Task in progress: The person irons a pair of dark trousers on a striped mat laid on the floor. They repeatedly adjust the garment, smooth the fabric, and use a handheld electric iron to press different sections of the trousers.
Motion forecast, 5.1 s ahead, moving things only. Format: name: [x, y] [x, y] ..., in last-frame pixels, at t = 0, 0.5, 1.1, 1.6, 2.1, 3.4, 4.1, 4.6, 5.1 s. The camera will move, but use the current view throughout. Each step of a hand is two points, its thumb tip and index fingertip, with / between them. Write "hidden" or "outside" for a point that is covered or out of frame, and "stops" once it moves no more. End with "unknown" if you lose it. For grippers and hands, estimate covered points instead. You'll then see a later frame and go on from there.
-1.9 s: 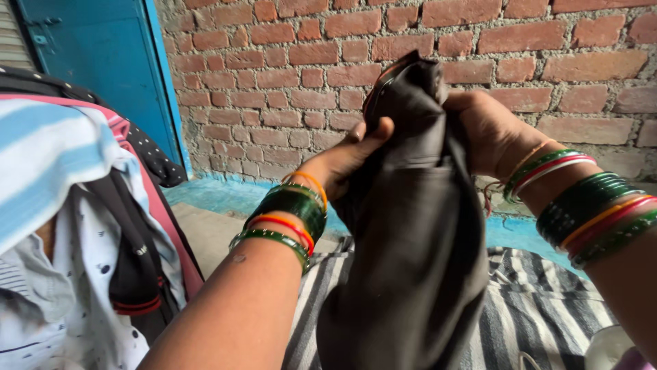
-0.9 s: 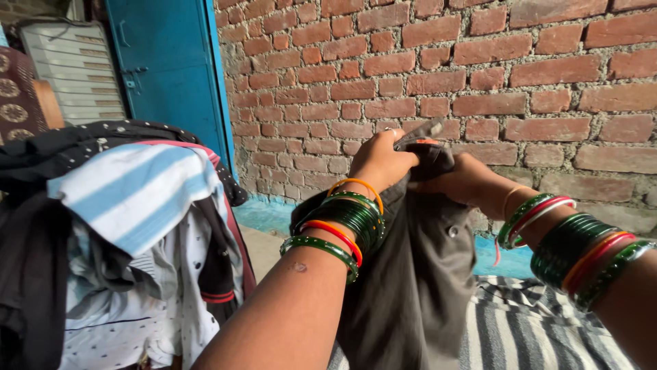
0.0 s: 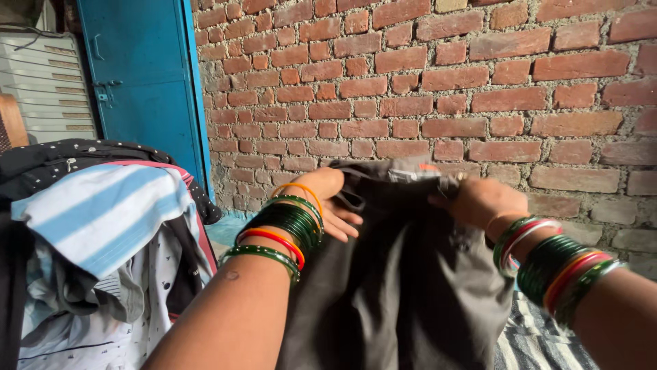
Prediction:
dark brown trousers: [395, 267] [387, 240] [397, 280] [448, 367] stops
left hand: [339, 186]/[348, 190] [378, 138]/[383, 143] [332, 206]/[329, 211] [379, 312]/[363, 298] [432, 328]/[437, 326] [322, 336]/[314, 339] outside unknown
right hand: [431, 200]/[466, 199] [426, 163]/[406, 175] [431, 254]/[444, 227] [424, 293]/[423, 299] [444, 309]/[443, 308] [324, 347]/[324, 351] outside unknown

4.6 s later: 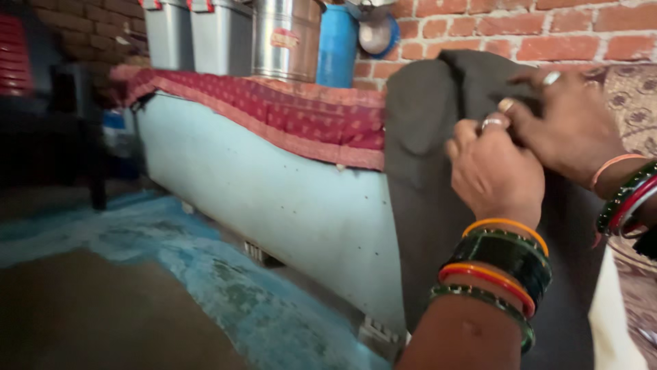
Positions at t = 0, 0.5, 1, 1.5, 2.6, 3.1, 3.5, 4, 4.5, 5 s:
left hand: [512, 132]/[506, 128] [484, 155]/[462, 144] [454, 166]/[404, 171] [466, 139]/[448, 125] [586, 170]/[587, 142] unknown
right hand: [514, 111]/[523, 88] [473, 142]/[482, 123] [459, 146]/[482, 129] [495, 131]/[500, 119] [593, 174]/[592, 159] outside [557, 171]/[558, 141] [570, 168]/[560, 165] unknown

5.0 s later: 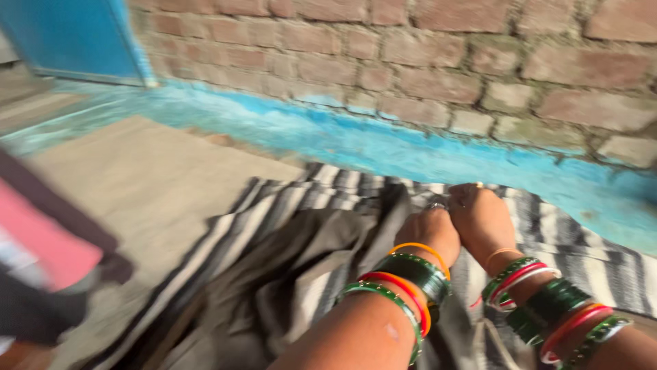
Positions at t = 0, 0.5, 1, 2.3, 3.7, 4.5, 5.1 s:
white and purple electric iron: hidden [594, 334] [594, 334] outside outside hidden hidden
left hand: [438, 225]/[438, 227] [434, 231]/[433, 233] [531, 306]/[524, 305] outside outside outside outside
right hand: [450, 203]/[453, 198] [446, 224]/[459, 218] [597, 304]/[589, 294] outside unknown

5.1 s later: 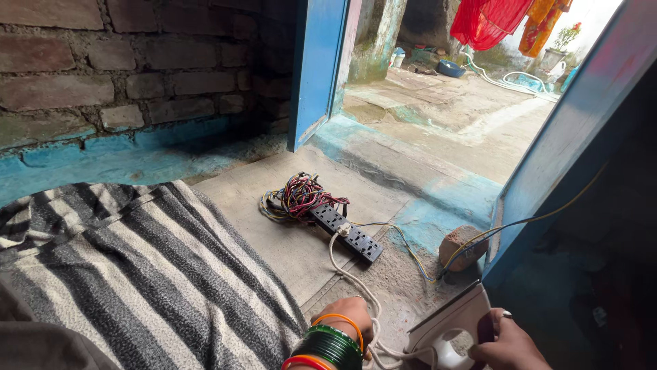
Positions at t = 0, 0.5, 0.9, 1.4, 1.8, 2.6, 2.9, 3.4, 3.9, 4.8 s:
white and purple electric iron: [454, 335] [442, 345] [442, 345] [442, 345] [442, 345] [442, 345] hidden hidden hidden hidden
left hand: [366, 341]/[358, 334] [380, 284]/[377, 283] [389, 235]/[386, 235] [381, 229]/[377, 216] [374, 224]/[369, 214] [309, 247]/[305, 240] [173, 336]/[171, 333] unknown
right hand: [475, 349]/[484, 319] [460, 272]/[482, 250] [409, 225]/[407, 217] [393, 217]/[390, 210] [380, 216]/[379, 208] [312, 250]/[312, 240] [188, 337]/[188, 318] unknown

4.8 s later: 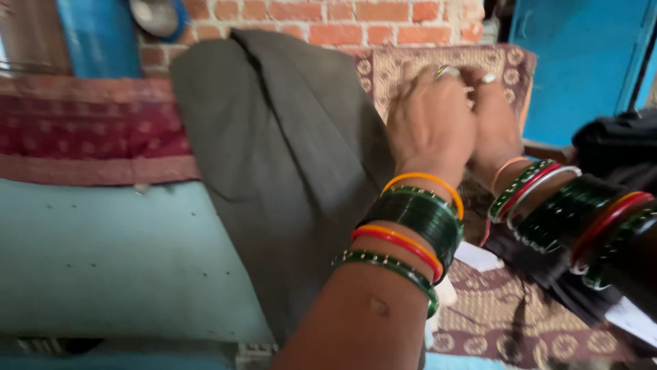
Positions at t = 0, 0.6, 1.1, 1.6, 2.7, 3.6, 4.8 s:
dark grey folded trousers: [293, 170] [293, 170] [293, 170] [293, 170] [293, 170] [293, 170] [310, 175]
left hand: [456, 94]/[453, 90] [342, 114]/[332, 102] [315, 115]/[295, 86] [317, 121]/[299, 91] [307, 117]/[292, 89] [305, 117]/[290, 89] [300, 121]/[265, 106]
right hand: [460, 88]/[455, 73] [349, 115]/[339, 107] [306, 93]/[306, 81] [321, 106]/[317, 94] [312, 106]/[318, 69] [310, 102]/[315, 70] [329, 100]/[358, 84]

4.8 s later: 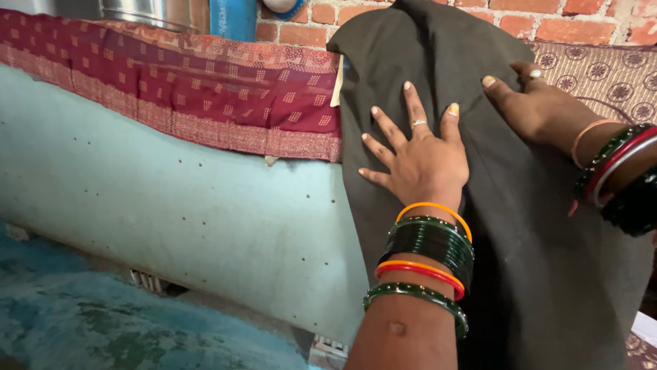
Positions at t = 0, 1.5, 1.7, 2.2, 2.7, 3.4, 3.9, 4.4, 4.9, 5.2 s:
dark grey folded trousers: [483, 185] [495, 180] [498, 187] [488, 182] [489, 182] [484, 183] [456, 181] stops
left hand: [451, 107]/[403, 83] [460, 94]/[409, 108] [466, 96]/[401, 106] [470, 103]/[406, 113] [454, 105]/[404, 114] [440, 109]/[393, 95] [505, 86]/[480, 63] [578, 80]/[561, 108] [628, 98]/[599, 107] outside
right hand: [485, 81]/[521, 61] [520, 102]/[575, 120] [515, 98]/[589, 80] [490, 102]/[529, 81] [480, 112]/[524, 84] [497, 94]/[519, 89] [520, 82]/[545, 87] [511, 94]/[537, 86] [532, 113]/[551, 96] [634, 159]/[645, 132]

